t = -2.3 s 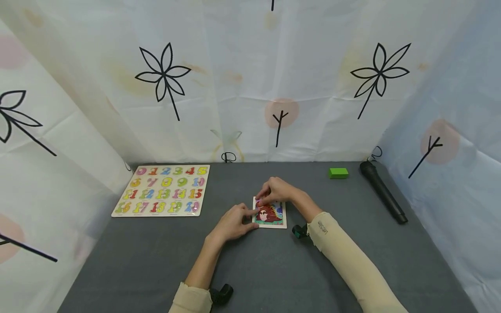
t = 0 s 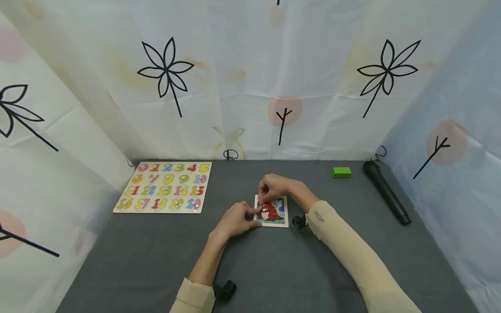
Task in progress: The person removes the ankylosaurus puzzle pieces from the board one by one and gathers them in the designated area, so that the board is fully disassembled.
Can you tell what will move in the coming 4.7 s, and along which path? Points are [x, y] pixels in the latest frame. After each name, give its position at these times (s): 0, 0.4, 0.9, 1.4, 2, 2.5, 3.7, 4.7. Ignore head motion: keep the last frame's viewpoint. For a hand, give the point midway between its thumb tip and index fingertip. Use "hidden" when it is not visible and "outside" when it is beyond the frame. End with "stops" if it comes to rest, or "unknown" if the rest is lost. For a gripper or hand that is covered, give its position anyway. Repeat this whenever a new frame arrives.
pink and red corner puzzle piece: [262, 203] [262, 203] [262, 203] [262, 201] [262, 201] [263, 201] [262, 199] [273, 192]
right hand: [259, 203] [264, 202] [264, 202] [264, 203] [264, 203] [264, 204] [261, 202] [271, 194]

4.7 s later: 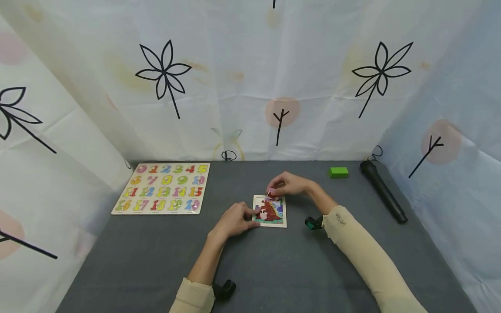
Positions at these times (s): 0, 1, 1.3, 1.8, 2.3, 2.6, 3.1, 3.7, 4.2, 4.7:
pink and red corner puzzle piece: [271, 192] [311, 193] [311, 196] [311, 197] hidden hidden hidden hidden hidden hidden
right hand: [268, 194] [308, 192] [308, 193] [300, 191] [270, 199] [265, 202] stops

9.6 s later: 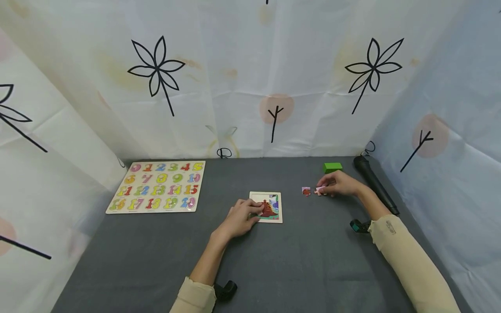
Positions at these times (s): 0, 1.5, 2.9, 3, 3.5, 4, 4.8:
right hand: [319, 190] [273, 200] [274, 204] [273, 203] [272, 203] [272, 203] [279, 199]

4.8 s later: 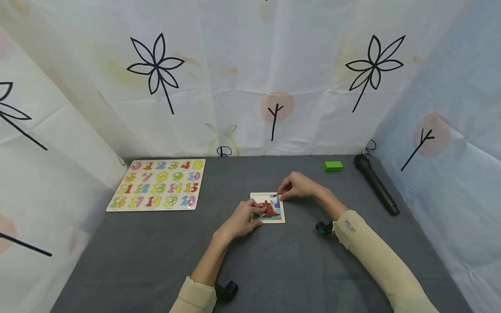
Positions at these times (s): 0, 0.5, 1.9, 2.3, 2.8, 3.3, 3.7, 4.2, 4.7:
blue and white corner puzzle piece: [276, 199] [275, 199] [275, 199] [275, 198] [293, 186] [336, 187] stops
left hand: [264, 217] [263, 218] [268, 217] [268, 218] [268, 217] [267, 217] [266, 217] [261, 221] [257, 229]
right hand: [279, 198] [278, 200] [274, 201] [274, 202] [292, 187] [334, 185] [335, 189] [308, 187] [260, 204]

